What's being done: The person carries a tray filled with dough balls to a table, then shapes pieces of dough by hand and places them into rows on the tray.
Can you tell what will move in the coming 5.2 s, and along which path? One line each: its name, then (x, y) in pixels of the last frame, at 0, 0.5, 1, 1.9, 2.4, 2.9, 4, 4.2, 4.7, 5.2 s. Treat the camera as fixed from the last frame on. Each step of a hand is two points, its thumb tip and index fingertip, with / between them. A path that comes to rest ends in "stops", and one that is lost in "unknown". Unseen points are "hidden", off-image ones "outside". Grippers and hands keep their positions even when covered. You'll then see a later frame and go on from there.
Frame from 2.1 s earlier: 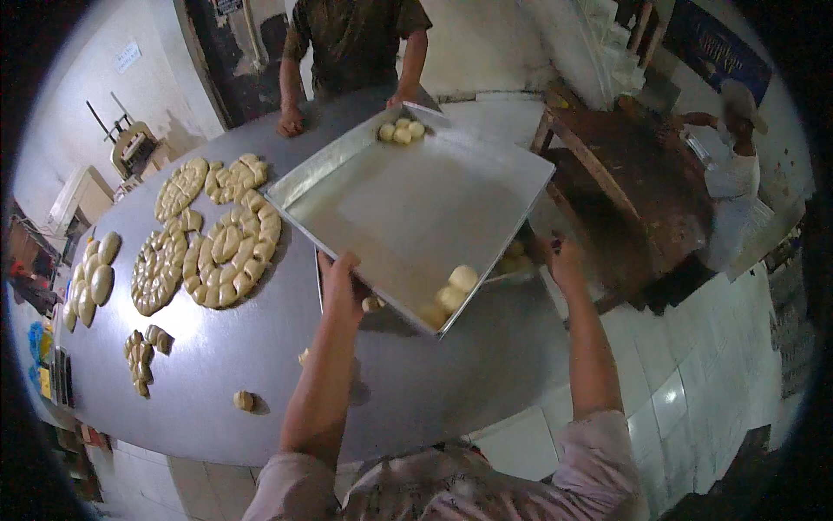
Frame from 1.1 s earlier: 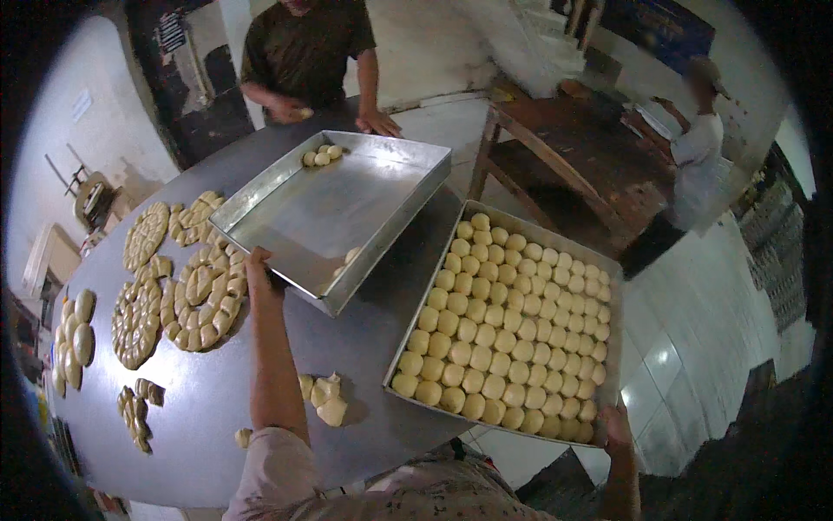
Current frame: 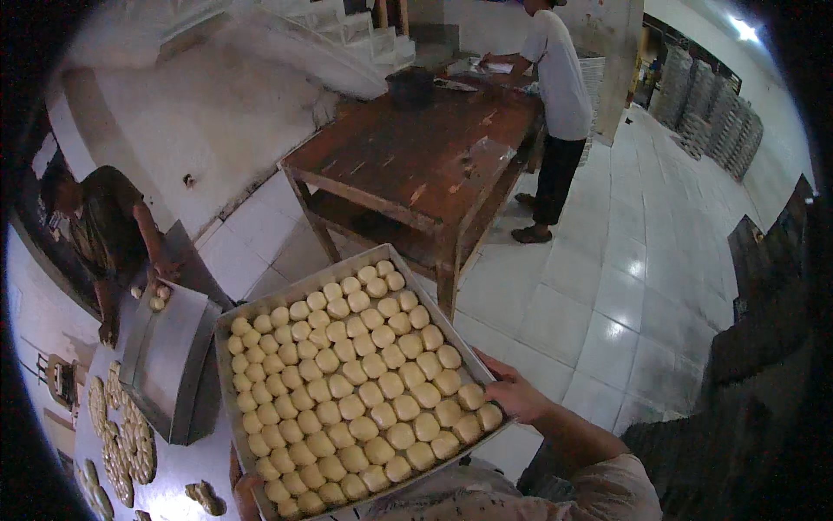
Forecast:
metal tray with a few dough balls: (169, 358) (169, 358) (169, 358) (169, 358) (169, 358) (169, 358) (110, 490) (113, 499) hidden hidden
metal tray full of dough balls: (354, 388) (363, 378) (359, 403) (359, 373) (317, 353) stops
left hand: (264, 457)/(263, 445) (260, 449)/(258, 428) (235, 447)/(232, 416) (307, 458)/(294, 429) unknown
right hand: (480, 391)/(469, 350) (487, 373)/(473, 337) (588, 317)/(536, 309) (492, 346)/(531, 310) outside unknown

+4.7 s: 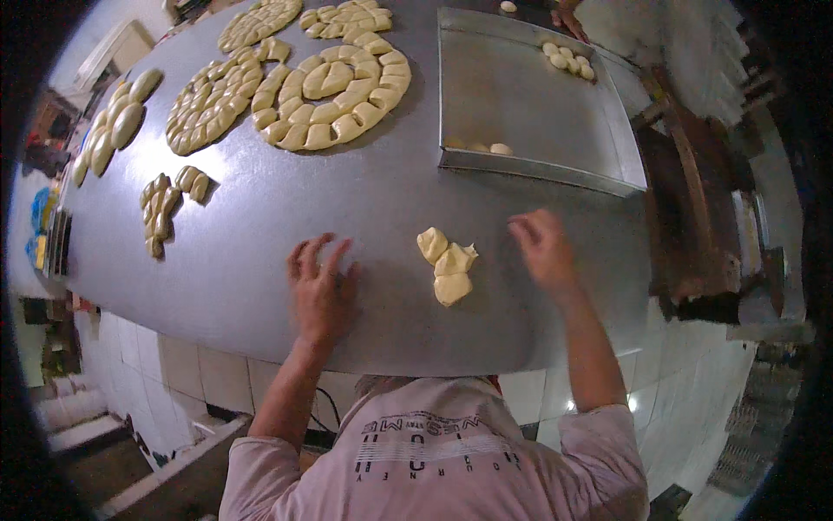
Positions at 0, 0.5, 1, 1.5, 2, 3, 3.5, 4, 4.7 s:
dough piece: (452, 288) (542, 266) (578, 290) (582, 255) (559, 269) (519, 157) stops
dough piece: hidden (520, 279) (340, 280) (385, 264) (408, 267) (581, 292) (594, 244) (605, 264) (582, 149)
left hand: (345, 269)/(343, 238) (399, 241)/(400, 214) (367, 280)/(359, 271) (390, 278)/(388, 247) (432, 266)/(410, 266) (513, 132)/(501, 129) (555, 150)/(533, 138) (473, 136)/(468, 115) (164, 217)/(151, 217)
right hand: (515, 231)/(517, 224) (525, 275)/(535, 250) (576, 280)/(571, 272) (565, 245)/(581, 239) (560, 261)/(563, 250) (580, 284)/(588, 263) (581, 236)/(593, 232) (592, 259)/(604, 251) (598, 150)/(591, 138)

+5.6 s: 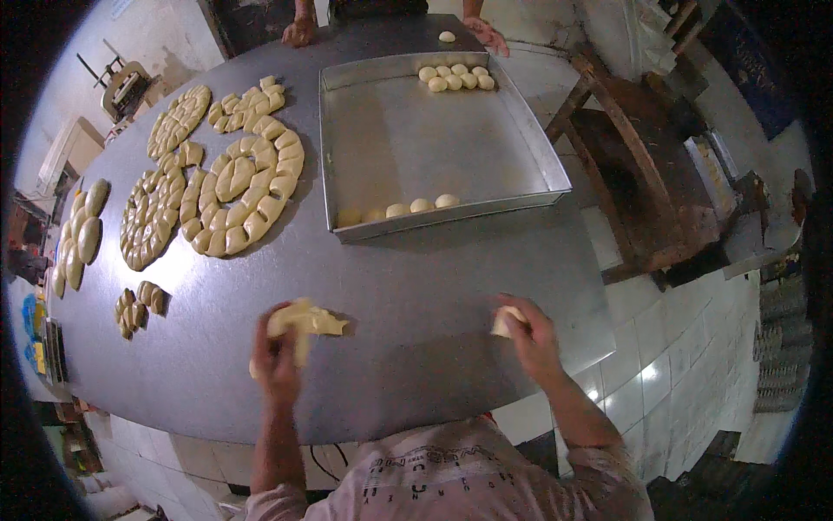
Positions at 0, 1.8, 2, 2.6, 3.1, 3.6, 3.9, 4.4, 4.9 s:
dough piece: (508, 320) (469, 197) stops
dough piece: (297, 314) (481, 327) (505, 285) (537, 269) (518, 170) (488, 193) stops
dough piece: (284, 326) (361, 336) (333, 342) (339, 346) (354, 325) (492, 331) (480, 275) (511, 288) (533, 176)
dough piece: hidden hidden hidden hidden hidden hidden hidden (145, 297) (274, 326)
left hand: (294, 329)/(290, 306) (364, 347)/(359, 319) (339, 345)/(336, 334) (356, 357)/(345, 323) (347, 317)/(351, 317) (306, 327)/(317, 316) (159, 305)/(148, 316) (154, 292)/(151, 291) (270, 344)/(262, 327)
right hand: (493, 332)/(486, 306) (467, 341)/(458, 315) (497, 264)/(504, 243) (517, 269)/(524, 263) (518, 177)/(521, 162) (478, 327)/(466, 312) (480, 279)/(485, 260) (497, 276)/(505, 268) (528, 184)/(529, 166)

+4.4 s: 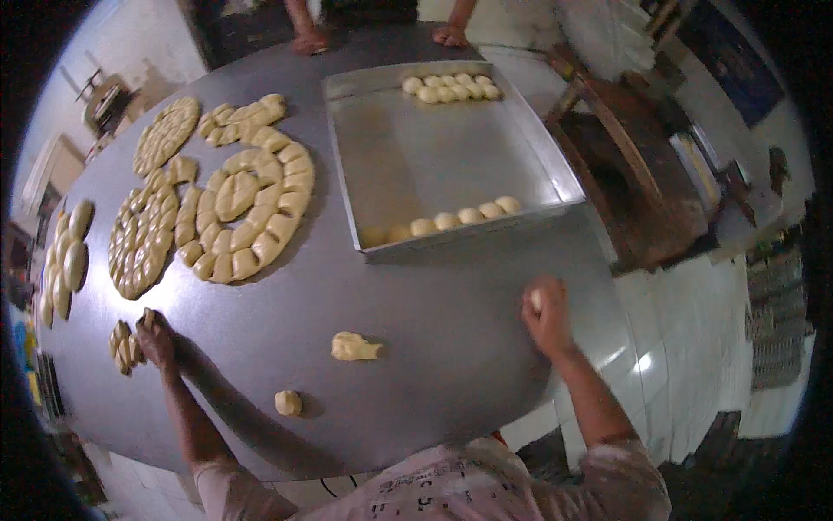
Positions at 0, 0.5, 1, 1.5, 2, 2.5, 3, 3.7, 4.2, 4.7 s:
dough piece: (536, 301) (555, 193) (534, 209) stops
dough piece: (148, 319) (309, 353) (473, 362) (524, 307) (572, 280) (556, 186) (551, 208) stops
dough piece: hidden (295, 369) (445, 378) (449, 380) (449, 380) (449, 380) (449, 380) (528, 285) (567, 304) (606, 174)
dough piece: hidden (282, 376) (350, 387) (418, 391) (418, 391) (418, 391) (418, 391) (397, 385) (411, 371) (409, 368)
left hand: (158, 314)/(154, 313) (306, 373)/(294, 355) (438, 382)/(454, 357) (475, 350)/(469, 314) (524, 237)/(511, 188) (520, 235)/(517, 197) (436, 295)/(444, 269) (412, 390)/(409, 386) (433, 381)/(423, 361) (436, 366)/(420, 356)
right hand: (523, 290)/(531, 283) (552, 201)/(551, 183) (478, 363)/(461, 349) (528, 300)/(537, 288) (551, 290)/(558, 276) (561, 189)/(561, 174) (479, 365)/(469, 341) (523, 288)/(535, 273) (548, 298)/(556, 294) (598, 183)/(599, 172)

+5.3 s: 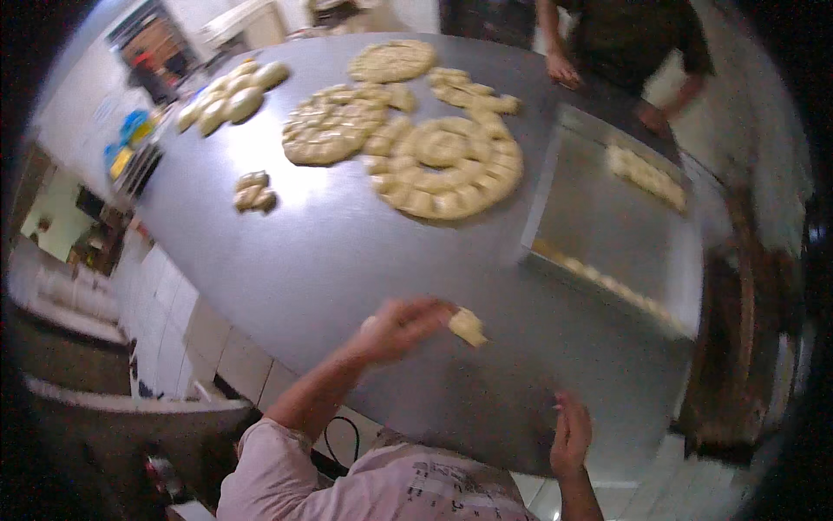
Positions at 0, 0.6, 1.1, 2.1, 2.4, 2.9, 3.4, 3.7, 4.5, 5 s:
dough piece: (562, 417) (608, 347) (603, 382) (533, 226) stops
dough piece: hidden hidden (270, 237) (502, 378) (585, 380) (575, 368) (637, 333) (548, 237) stops
dough piece: hidden hidden (267, 249) (445, 331) (424, 320) (458, 344) (372, 327) (427, 326) (565, 402) (626, 346)
pair of joined dough pieces: hidden hidden hidden (257, 191) (257, 191) (257, 191) (257, 191) (257, 191) (239, 195) (363, 231)
left hand: (430, 323)/(439, 317) (261, 189)/(256, 195) (275, 236)/(271, 225) (434, 331)/(440, 318) (431, 325)/(433, 316) (464, 366)/(468, 336) (409, 326)/(388, 332) (417, 311)/(430, 308) (245, 190)/(232, 197) (347, 218)/(346, 215)
right hand: (556, 407)/(558, 390) (599, 349)/(613, 350) (598, 366)/(608, 364) (514, 378)/(515, 355) (596, 363)/(616, 348) (590, 352)/(601, 353) (644, 337)/(649, 325) (567, 226)/(571, 216) (565, 386)/(579, 378) (610, 348)/(621, 348)

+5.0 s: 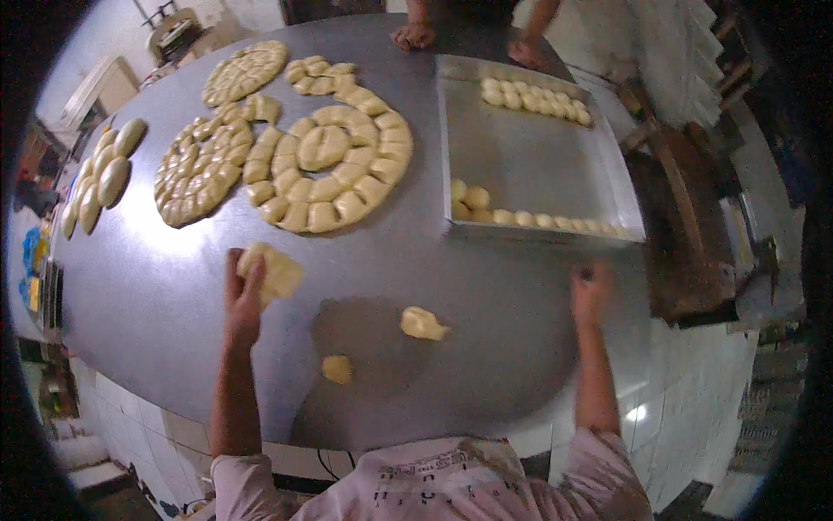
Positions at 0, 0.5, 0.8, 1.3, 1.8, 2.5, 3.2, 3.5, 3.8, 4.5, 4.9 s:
dough piece: (587, 275) (585, 310) (534, 173) (495, 199) stops
dough piece: (258, 258) (329, 270) (275, 286) (583, 355) (594, 321) (616, 274) (516, 202) stops
dough piece: (250, 266) (314, 275) (273, 318) (406, 370) (407, 344) (344, 360) (571, 354) (551, 323) (569, 290) (591, 181) (550, 210)
pair of joined dough pieces: (281, 276) (416, 282) (415, 281) (415, 281) (415, 281) (415, 281) (415, 281) (419, 275) (444, 288) (433, 332) (480, 351)
left hand: (257, 259)/(255, 254) (323, 276)/(309, 272) (267, 289)/(265, 283) (414, 372)/(421, 350) (427, 351)/(426, 322) (374, 357)/(355, 357) (405, 305)/(403, 277) (411, 283)/(412, 260) (440, 292)/(434, 269) (425, 350)/(415, 316) (443, 356)/(454, 333)
right hand: (572, 282)/(582, 279) (575, 303)/(580, 292) (556, 174)/(562, 161) (569, 347)/(574, 322) (577, 319)/(584, 310) (621, 277)/(622, 266) (569, 347)/(577, 325) (552, 309)/(565, 298) (575, 288)/(585, 285) (588, 194)/(594, 180) (505, 362)/(498, 332)

